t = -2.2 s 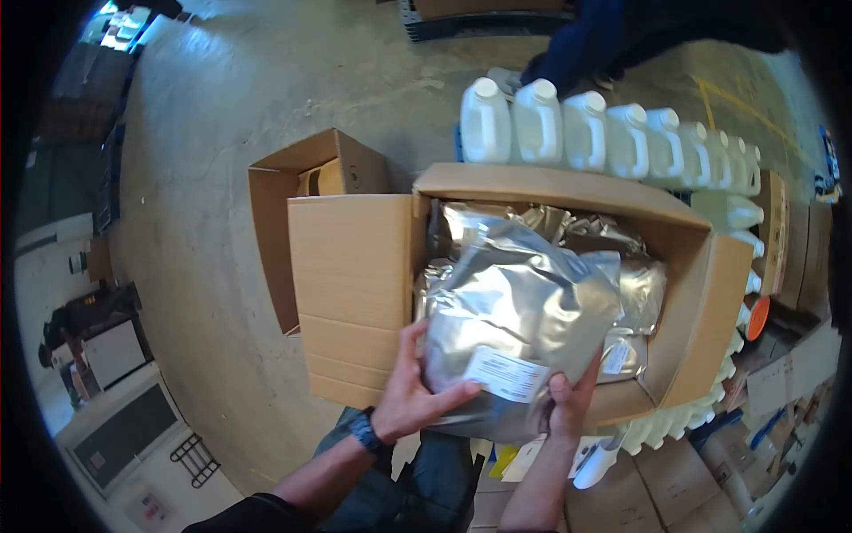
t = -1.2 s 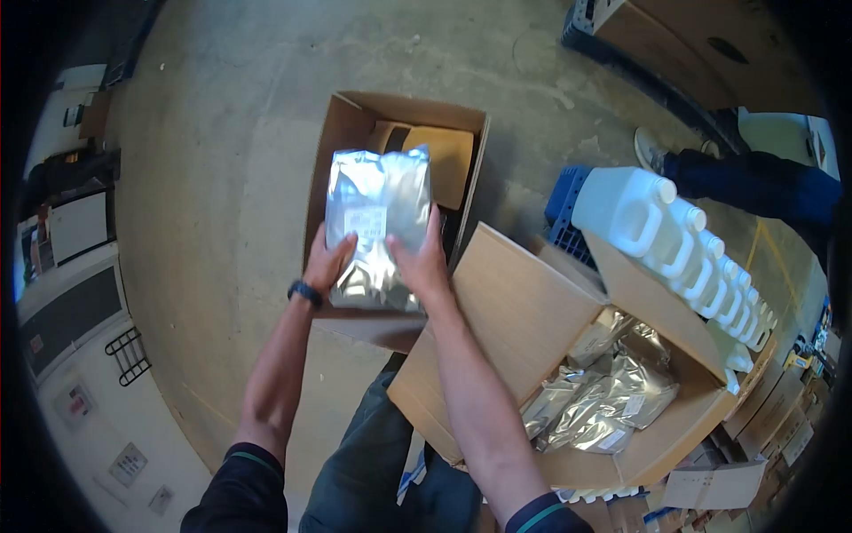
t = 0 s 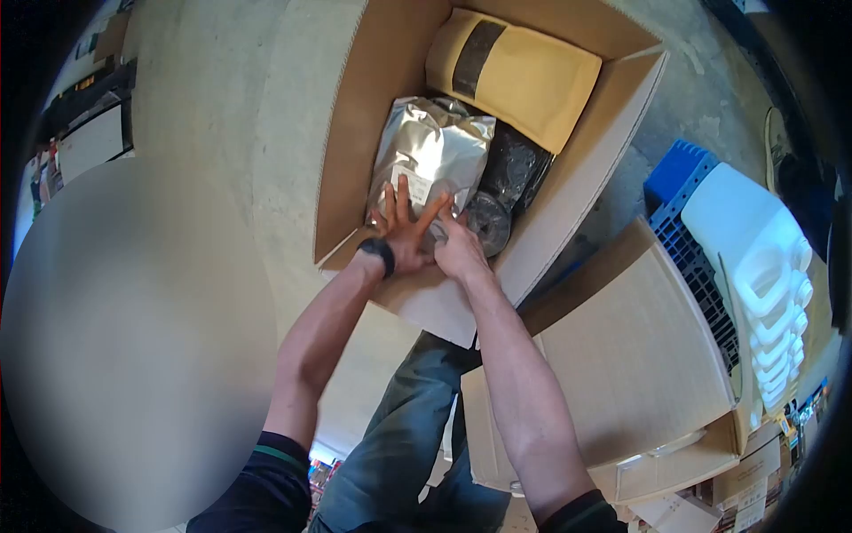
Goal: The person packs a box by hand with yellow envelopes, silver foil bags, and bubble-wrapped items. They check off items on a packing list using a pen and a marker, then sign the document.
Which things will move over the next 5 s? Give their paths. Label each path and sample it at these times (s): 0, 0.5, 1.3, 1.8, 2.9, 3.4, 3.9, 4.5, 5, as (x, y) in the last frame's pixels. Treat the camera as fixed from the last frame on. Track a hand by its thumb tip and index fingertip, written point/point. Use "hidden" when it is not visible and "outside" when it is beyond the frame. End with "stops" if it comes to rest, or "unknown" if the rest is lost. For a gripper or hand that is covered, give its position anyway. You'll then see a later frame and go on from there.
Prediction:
silver foil bag: (641, 491) (641, 491) (641, 491) (641, 491) outside outside (173, 320) (185, 296) (480, 224)
silver foil bag: hidden hidden (624, 426) (624, 426) (621, 438) (590, 469) (417, 153) (467, 64) (467, 64)
left hand: (431, 260)/(437, 201) (444, 211)/(446, 177) (358, 269)/(357, 252) (550, 526)/(574, 515) (601, 512)/(615, 512) outside (168, 361)/(160, 351) (177, 335)/(171, 340) (459, 214)/(482, 199)
right hand: (442, 245)/(448, 196) (467, 205)/(470, 180) outside (590, 428)/(640, 430) (619, 463)/(641, 439) (581, 494)/(589, 477) (454, 204)/(446, 194) (399, 159)/(418, 134) (429, 254)/(438, 250)

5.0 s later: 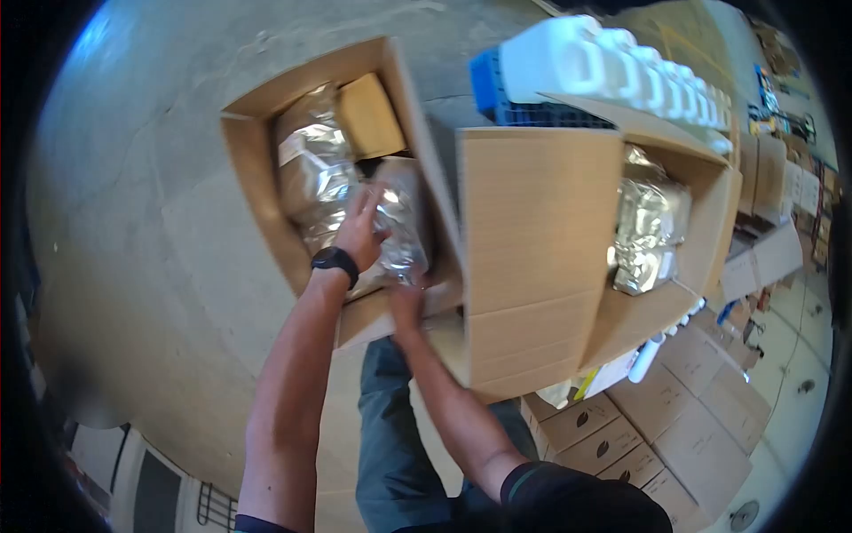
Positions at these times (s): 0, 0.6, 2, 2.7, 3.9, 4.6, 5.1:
silver foil bag: (398, 224) hidden hidden (431, 229) stops
silver foil bag: (652, 213) (652, 213) (449, 294) (364, 120) stops
silver foil bag: (597, 178) (597, 178) (597, 178) (597, 178) (680, 226) (659, 245) (590, 186)
left hand: (382, 230)/(385, 210) (605, 276)/(583, 222) (596, 258)/(580, 210) (596, 255)/(576, 213) (582, 251)/(573, 203) stops
right hand: (393, 276)/(397, 271) (653, 294)/(640, 291) (626, 335)/(609, 312) (596, 273)/(588, 265) (684, 240)/(678, 230) (684, 240)/(673, 241) (609, 220)/(615, 209)

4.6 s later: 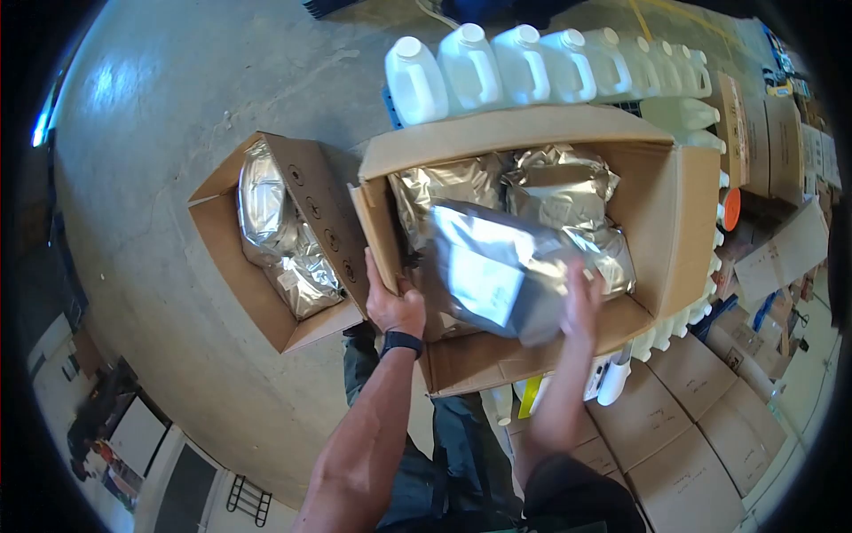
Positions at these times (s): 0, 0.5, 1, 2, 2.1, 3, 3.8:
silver foil bag: (503, 272) (454, 212) stops
silver foil bag: (608, 260) (608, 260) (608, 260) (567, 281) (569, 284) (226, 319) (219, 300)
left hand: (400, 283)/(365, 247) (395, 283)/(365, 250) (389, 282)/(361, 255) (402, 285)/(359, 251) (403, 285)/(358, 251) (444, 277)/(417, 250) (418, 287)/(376, 248)
right hand: (569, 258)/(577, 257) (494, 240)/(517, 225) (548, 263)/(550, 258) (593, 283)/(604, 264) (591, 291)/(610, 268) (228, 335)/(218, 294) (284, 311)/(268, 300)

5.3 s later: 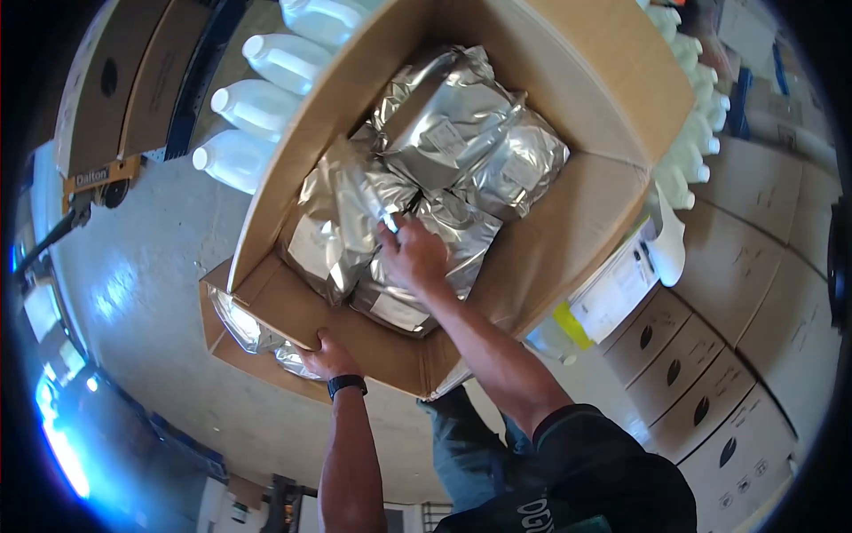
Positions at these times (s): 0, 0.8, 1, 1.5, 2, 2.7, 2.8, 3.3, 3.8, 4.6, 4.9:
silver foil bag: (446, 127) (446, 127) (446, 127) (446, 127) (446, 127) (447, 135) (444, 135) (442, 165) (372, 187) (343, 382) (395, 365)
silver foil bag: (516, 165) (516, 165) (516, 165) (516, 165) (516, 165) (506, 197) (503, 195) (501, 210) (532, 192) (481, 432) (502, 396)
left hand: (319, 331)/(294, 325) (323, 329)/(300, 321) (324, 330)/(298, 321) (322, 330)/(296, 323) (324, 325)/(284, 319) (467, 130)/(489, 86) (461, 132)/(487, 88) (460, 168)/(488, 129) (389, 226)/(362, 170) (317, 443)/(325, 424) (395, 439)/(396, 429)
right hand: (381, 230)/(393, 220) (403, 195)/(418, 191) (400, 200)/(410, 209) (397, 209)/(407, 206) (473, 140)/(489, 129) (495, 172)/(514, 149) (492, 179)/(517, 144) (487, 199)/(512, 162) (549, 232)/(595, 190) (556, 359)/(537, 353) (550, 327)/(531, 319)

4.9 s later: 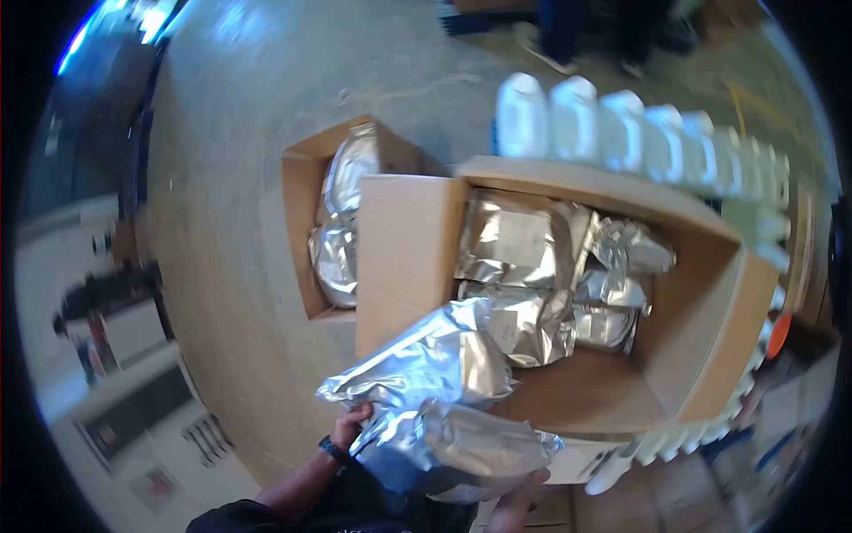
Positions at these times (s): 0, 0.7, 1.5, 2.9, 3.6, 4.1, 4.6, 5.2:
silver foil bag: (513, 240) (513, 240) (513, 240) (513, 240) (513, 240) (534, 236) (538, 240) (548, 247)
silver foil bag: (423, 360) (441, 369) (437, 221) (407, 220) (373, 209) (356, 208) hidden hidden
silver foil bag: (453, 453) (511, 436) (455, 397) (474, 403) (478, 409) stops
silver foil bag: (522, 324) (522, 324) (522, 324) (522, 324) (522, 324) (522, 324) (543, 326) (549, 332)
left hand: (368, 410)/(373, 403) (403, 417)/(405, 402) (354, 267)/(386, 256) (366, 294)/(389, 280) (361, 291)/(350, 281) (365, 295)/(353, 272) unknown
right hand: (544, 446)/(531, 429) (529, 424)/(519, 406) (515, 446)/(514, 412) (534, 421)/(553, 411) (616, 342)/(623, 337) (569, 256)/(574, 260) (568, 292)/(572, 291) (580, 299)/(590, 298)

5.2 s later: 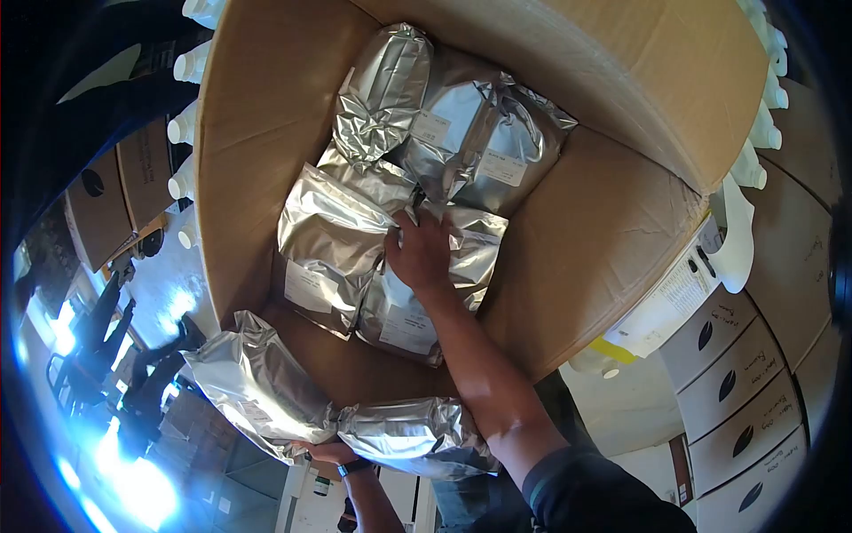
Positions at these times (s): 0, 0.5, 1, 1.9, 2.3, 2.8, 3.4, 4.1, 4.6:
silver foil bag: (329, 251) (330, 253) (326, 253) (328, 244) (315, 264) (310, 261) (312, 266) (326, 247) (329, 245)
silver foil bag: (429, 286) (430, 279) (419, 301) (413, 301) (416, 312) (416, 321) (414, 327) (417, 291) (434, 291)
right hand: (398, 233)/(402, 217) (383, 246)/(387, 236) (380, 224)/(399, 212) (378, 206)/(415, 186) (363, 250)/(389, 245) (364, 257)/(384, 266) (368, 266)/(378, 273) (386, 231)/(392, 240) (344, 269)/(352, 220)

